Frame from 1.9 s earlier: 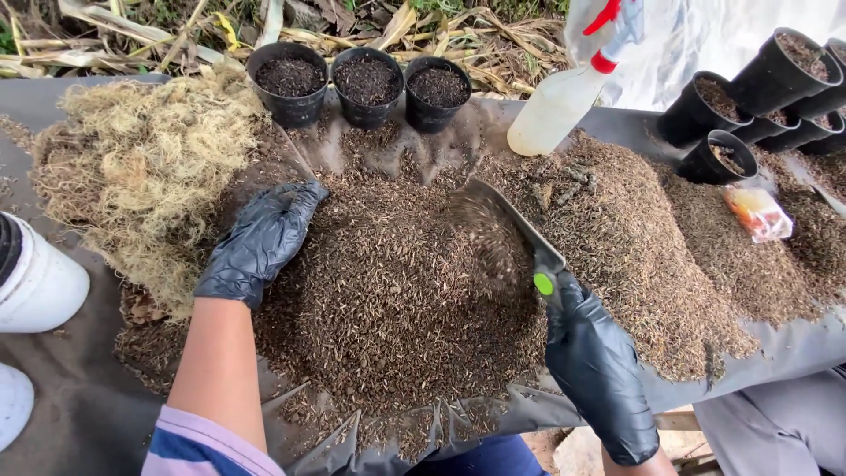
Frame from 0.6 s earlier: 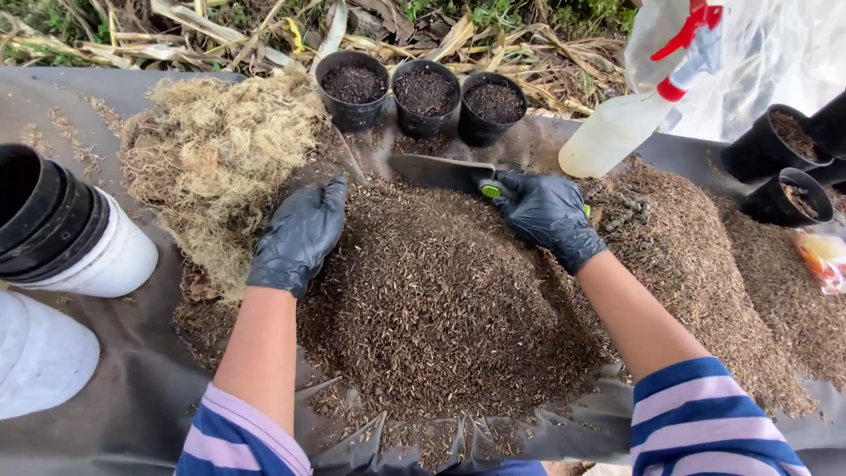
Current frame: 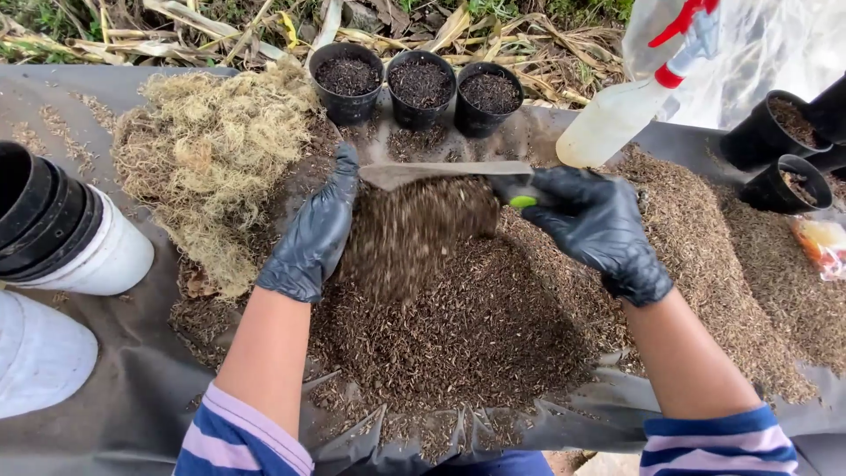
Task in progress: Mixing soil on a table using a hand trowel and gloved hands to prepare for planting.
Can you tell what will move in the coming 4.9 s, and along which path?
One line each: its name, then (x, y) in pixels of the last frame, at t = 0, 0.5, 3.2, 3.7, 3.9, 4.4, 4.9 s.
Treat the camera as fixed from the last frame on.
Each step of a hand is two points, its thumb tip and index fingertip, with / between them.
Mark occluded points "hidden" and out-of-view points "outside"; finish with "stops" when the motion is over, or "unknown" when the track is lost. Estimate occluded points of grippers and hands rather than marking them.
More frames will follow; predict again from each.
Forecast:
metal hand trowel with grey and green handle: (489, 173) (559, 192) (547, 278) (576, 247) (538, 236) (499, 180) (492, 182)
left hand: (352, 168)/(350, 192) (336, 227)/(314, 196) (412, 355)/(342, 295) (384, 252)/(339, 198) (400, 226)/(406, 186) (346, 186)/(334, 172) (369, 186)/(361, 184)
right hand: (518, 211)/(522, 177) (576, 227)/(586, 205) (565, 360)/(546, 323) (579, 293)/(589, 263) (557, 300)/(559, 273) (522, 201)/(516, 184) (527, 216)/(522, 193)

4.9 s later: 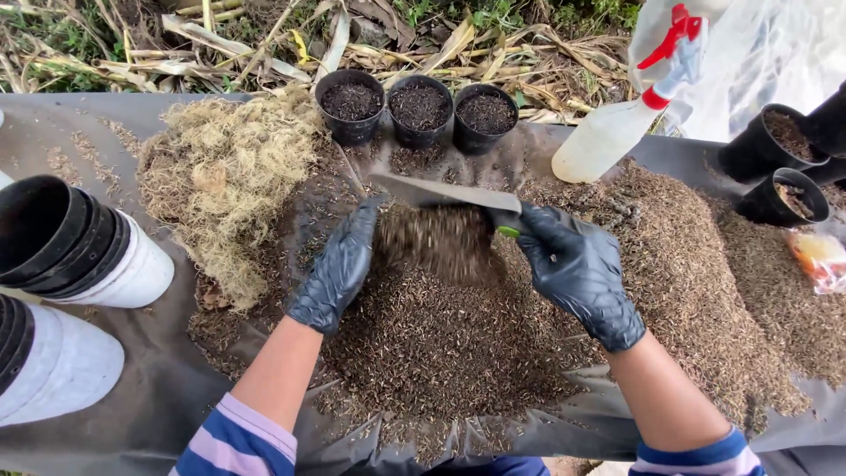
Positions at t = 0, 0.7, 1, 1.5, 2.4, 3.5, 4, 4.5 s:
metal hand trowel with grey and green handle: (486, 202) (547, 205) (543, 206) (506, 213) (494, 192) (514, 280) (433, 392) (548, 366)
left hand: (370, 208)/(365, 204) (481, 284)/(491, 247) (419, 237)/(440, 215) (356, 194)/(369, 185) (343, 208)/(339, 190) (306, 192)/(358, 182) (301, 209)/(351, 189) (391, 237)/(413, 225)
right hand: (519, 235)/(515, 212) (568, 235)/(569, 213) (562, 237)/(563, 214) (522, 250)/(524, 229) (522, 216)/(516, 194) (537, 316)/(545, 296) (463, 420)/(472, 392) (565, 395)/(575, 374)

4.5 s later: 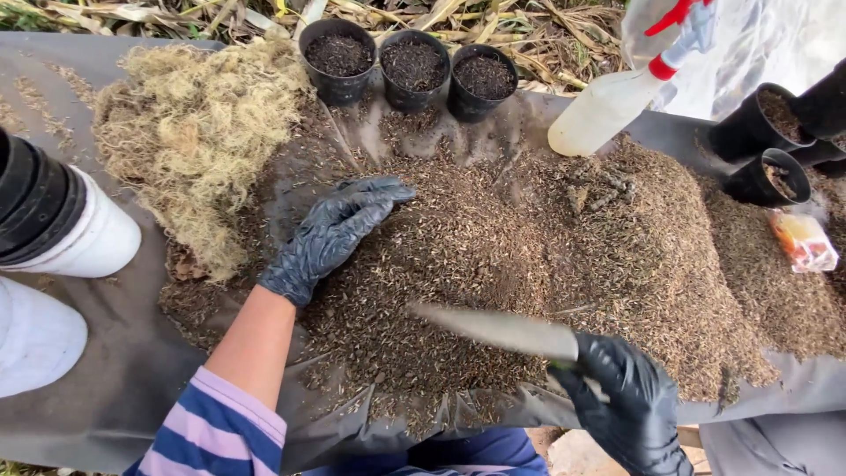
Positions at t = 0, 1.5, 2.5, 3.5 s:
metal hand trowel with grey and green handle: (542, 340) (599, 254) (509, 169) (562, 163)
left hand: (387, 204)/(410, 192) (490, 272)/(511, 245) (388, 205)/(391, 192) (503, 313)/(495, 228)
right hand: (557, 368)/(570, 348) (615, 285)/(618, 264) (527, 182)/(531, 169) (575, 180)/(581, 162)

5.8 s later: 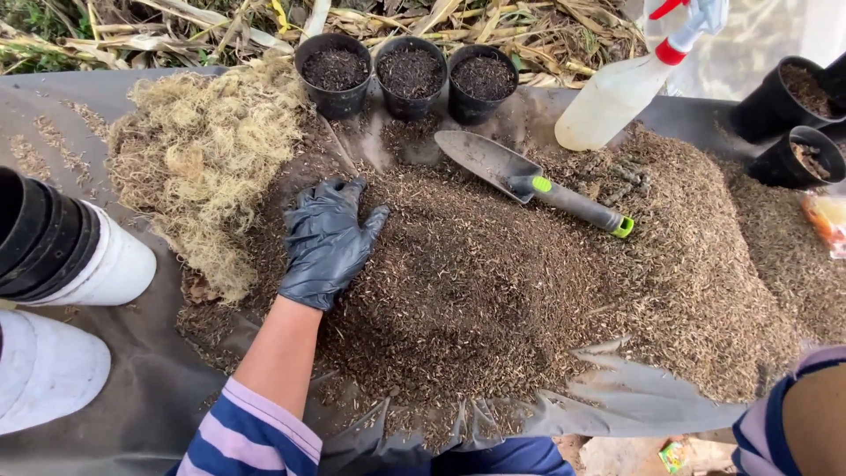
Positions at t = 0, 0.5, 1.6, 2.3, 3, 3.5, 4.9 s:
metal hand trowel with grey and green handle: (526, 180) (526, 180) (515, 168) (529, 199) (589, 356) (521, 341) (556, 228)
left hand: (384, 210)/(363, 183) (382, 216)/(364, 185) (354, 226)/(343, 216) (364, 184)/(356, 177) (388, 212)/(391, 174) (378, 201)/(405, 185) (387, 200)/(390, 201)

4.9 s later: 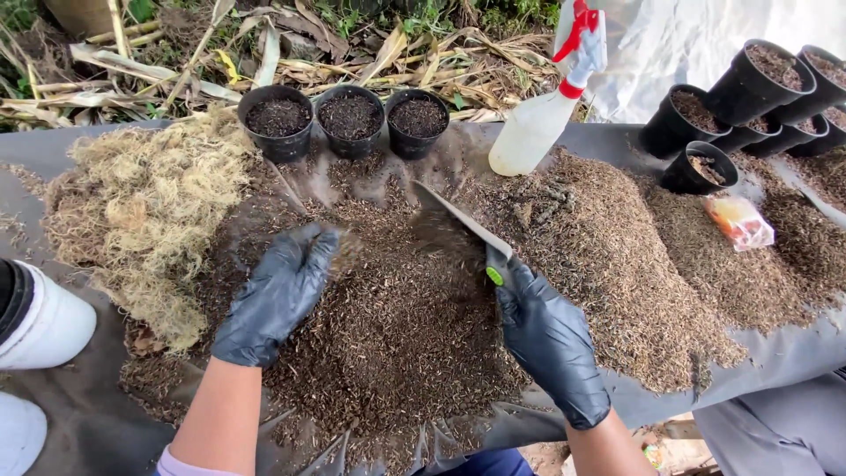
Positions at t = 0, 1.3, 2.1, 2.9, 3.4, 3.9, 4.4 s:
metal hand trowel with grey and green handle: (486, 243) (483, 301) (509, 286) (455, 207) (484, 209) (498, 204) (491, 207)
left hand: (327, 231)/(332, 233) (283, 225)/(309, 215) (293, 200)/(310, 203) (336, 242)/(316, 206) (343, 320)/(284, 272) (325, 188)/(317, 188) (356, 212)/(362, 205)
right hand: (506, 293)/(513, 260) (507, 328)/(506, 302) (536, 295)/(532, 281) (480, 242)/(480, 216) (509, 235)/(499, 219) (515, 231)/(516, 212) (506, 234)/(507, 215)

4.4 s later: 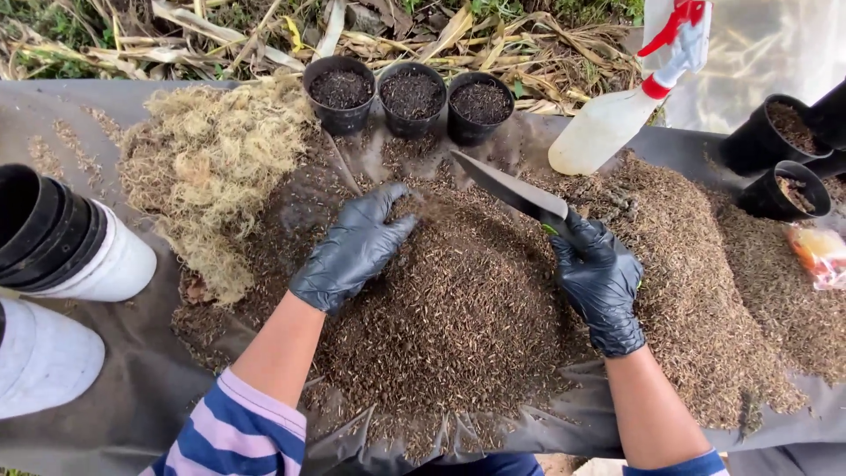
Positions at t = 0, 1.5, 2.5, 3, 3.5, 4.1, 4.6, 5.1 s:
metal hand trowel with grey and green handle: (542, 205) (482, 366) (504, 208) (497, 187) (512, 193) (514, 209) (486, 234) (564, 246)
left hand: (404, 193)/(410, 186) (365, 206)/(405, 203) (432, 262)/(418, 210) (345, 153)/(368, 152) (313, 150)/(348, 159) (410, 219)/(399, 195) (319, 159)/(334, 164) (313, 230)/(301, 217)
right hand: (554, 235)/(559, 216) (525, 371)/(510, 341) (517, 240)/(522, 223) (504, 211)/(513, 194) (526, 219)/(534, 200) (528, 248)/(534, 233) (514, 254)/(509, 231) (571, 277)/(575, 256)

